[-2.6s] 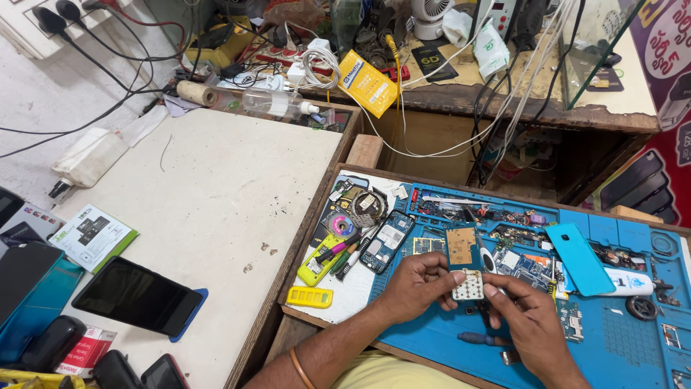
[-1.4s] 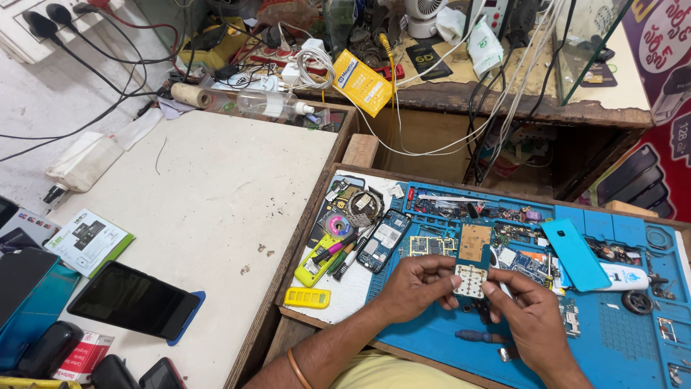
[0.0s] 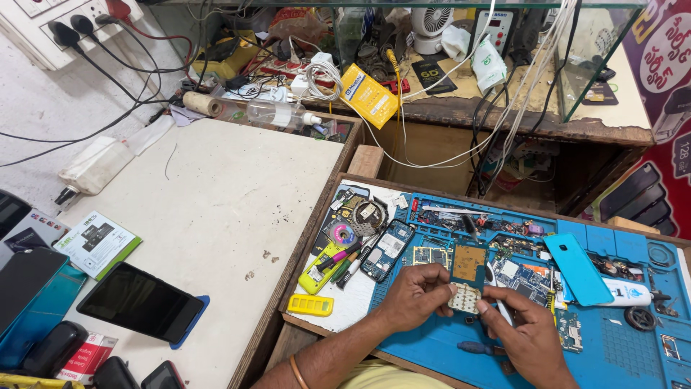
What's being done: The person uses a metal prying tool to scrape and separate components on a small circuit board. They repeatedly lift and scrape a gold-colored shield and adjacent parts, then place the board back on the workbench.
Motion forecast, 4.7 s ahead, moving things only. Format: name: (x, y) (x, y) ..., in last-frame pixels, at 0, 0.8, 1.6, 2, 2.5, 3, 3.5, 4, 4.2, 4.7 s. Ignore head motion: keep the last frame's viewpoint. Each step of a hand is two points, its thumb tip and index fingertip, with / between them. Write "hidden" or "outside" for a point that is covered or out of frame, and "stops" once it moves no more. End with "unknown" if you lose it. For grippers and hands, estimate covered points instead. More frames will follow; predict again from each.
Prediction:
small phone circuit board with gold shield and white keypad: (466, 280) (464, 280) (469, 277) (474, 275) (461, 295) (419, 246) stops
gray and white toothbrush with black head: (497, 297) (492, 289) (497, 294) (500, 289) (491, 284) (483, 279) (473, 301) (471, 296) (473, 290) (468, 290)
left hand: (453, 287)/(451, 294) (458, 294)/(459, 289) (461, 296)/(465, 287) (457, 287)/(470, 284) (451, 288)/(467, 274) (406, 240)/(428, 231) (404, 240)/(430, 232) (410, 243)/(420, 224) (417, 249)/(423, 226) (402, 238)/(430, 232)
right hand: (482, 309)/(480, 294) (481, 312)/(477, 298) (484, 309)/(481, 294) (491, 302)/(485, 296) (481, 312)/(474, 313) (504, 301)/(489, 275) (480, 320)/(472, 289) (479, 312)/(477, 289) stops

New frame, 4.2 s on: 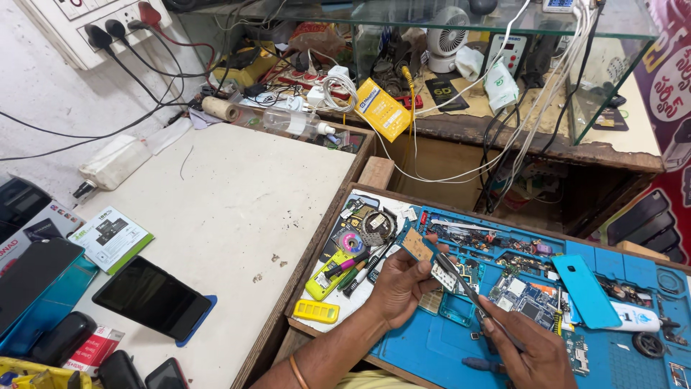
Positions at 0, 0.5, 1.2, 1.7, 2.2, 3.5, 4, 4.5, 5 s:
gray and white toothbrush with black head: (482, 307) (477, 306) (482, 305) (484, 307) (481, 303) (478, 311) (481, 314) (483, 310) (506, 296)
left hand: (428, 261)/(434, 239) (413, 250)/(440, 246) (415, 250)/(439, 244) (413, 252)/(440, 245) (427, 259)/(449, 252) (420, 255)/(438, 249) (412, 247)/(432, 245) (425, 256)/(441, 245) (421, 249)/(444, 247)
right hand: (487, 325)/(486, 299) (488, 327)/(485, 300) (490, 326)/(487, 299) (490, 329)/(489, 298) (486, 330)/(485, 297) (485, 333)/(479, 305) (490, 336)/(484, 309) (492, 330)/(485, 300) (511, 316)/(511, 287)

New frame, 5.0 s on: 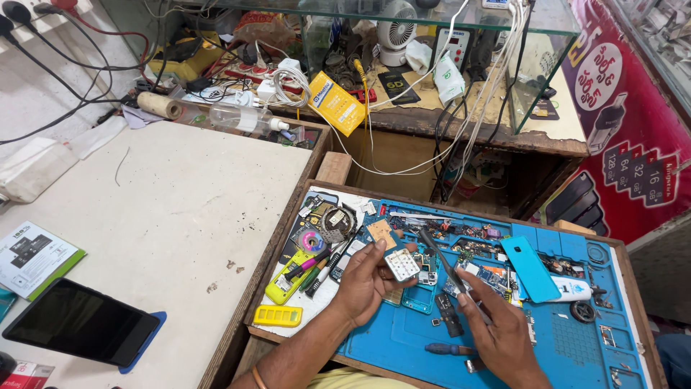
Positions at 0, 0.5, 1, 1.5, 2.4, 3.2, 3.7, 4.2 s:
small phone circuit board with gold shield and white keypad: (392, 249) (387, 246) (389, 252) (390, 255) (401, 261) (406, 267) (437, 298) (439, 298)
gray and white toothbrush with black head: (458, 282) (447, 296) (443, 295) (440, 296) (466, 275) (471, 275) (463, 272) (469, 268)
left hand: (378, 243)/(400, 239) (378, 241)/(393, 244) (382, 243)/(397, 250) (381, 242)/(398, 254) (411, 271)/(413, 257) (414, 282)/(418, 273) (433, 324)/(438, 307) (435, 322)/(438, 303)
right hand: (463, 300)/(462, 273) (458, 316)/(449, 287) (453, 318)/(441, 288) (449, 320)/(438, 291) (472, 302)/(458, 280) (486, 292)/(475, 268) (469, 297)/(462, 310) (473, 293)/(466, 305)

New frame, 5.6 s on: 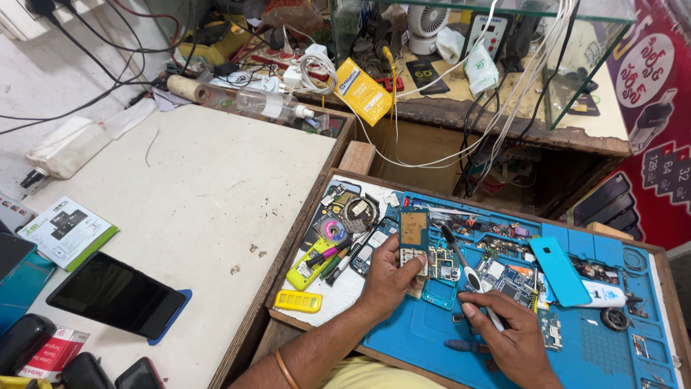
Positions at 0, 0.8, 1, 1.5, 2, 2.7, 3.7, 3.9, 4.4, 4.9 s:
small phone circuit board with gold shield and white keypad: (413, 242) (413, 239) (412, 239) (410, 243) (416, 242) (417, 244) (392, 225) (387, 224) (381, 223) (388, 227)
gray and white toothbrush with black head: (472, 279) (471, 279) (470, 279) (471, 280) (471, 279) (471, 280) (528, 269) (518, 271) (495, 275) (500, 279)
left hand: (424, 259)/(423, 248) (423, 253)/(422, 244) (422, 252)/(421, 240) (421, 256)/(422, 245) (425, 255)/(427, 250) (423, 258)/(427, 253) (397, 236)/(405, 231) (392, 230)/(397, 231) (378, 223)/(391, 229) (376, 224)/(396, 226)
right hand: (468, 310)/(462, 299) (468, 311)/(462, 300) (468, 311)/(462, 300) (468, 312)/(462, 301) (468, 312)/(461, 301) (468, 312)/(462, 301) (514, 297)/(513, 285) (500, 299)/(503, 291) (483, 305)/(484, 292) (483, 306)/(489, 303)

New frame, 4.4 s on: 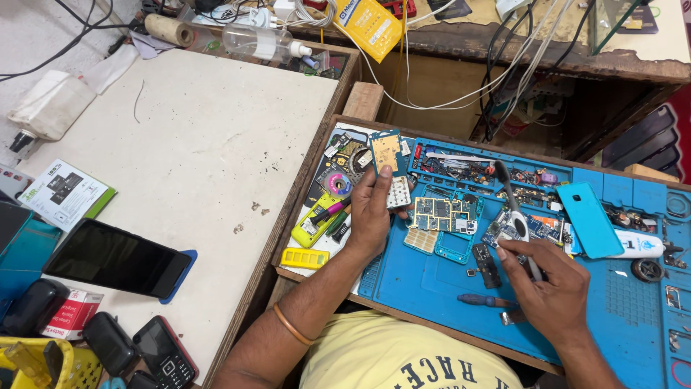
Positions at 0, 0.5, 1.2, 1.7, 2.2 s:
small phone circuit board with gold shield and white keypad: (390, 170) (398, 174) (400, 176) (414, 182) (415, 186)
left hand: (386, 169)/(401, 176) (384, 172)/(406, 173) (381, 170)/(415, 178) (405, 180)/(426, 176) (411, 183)/(426, 168)

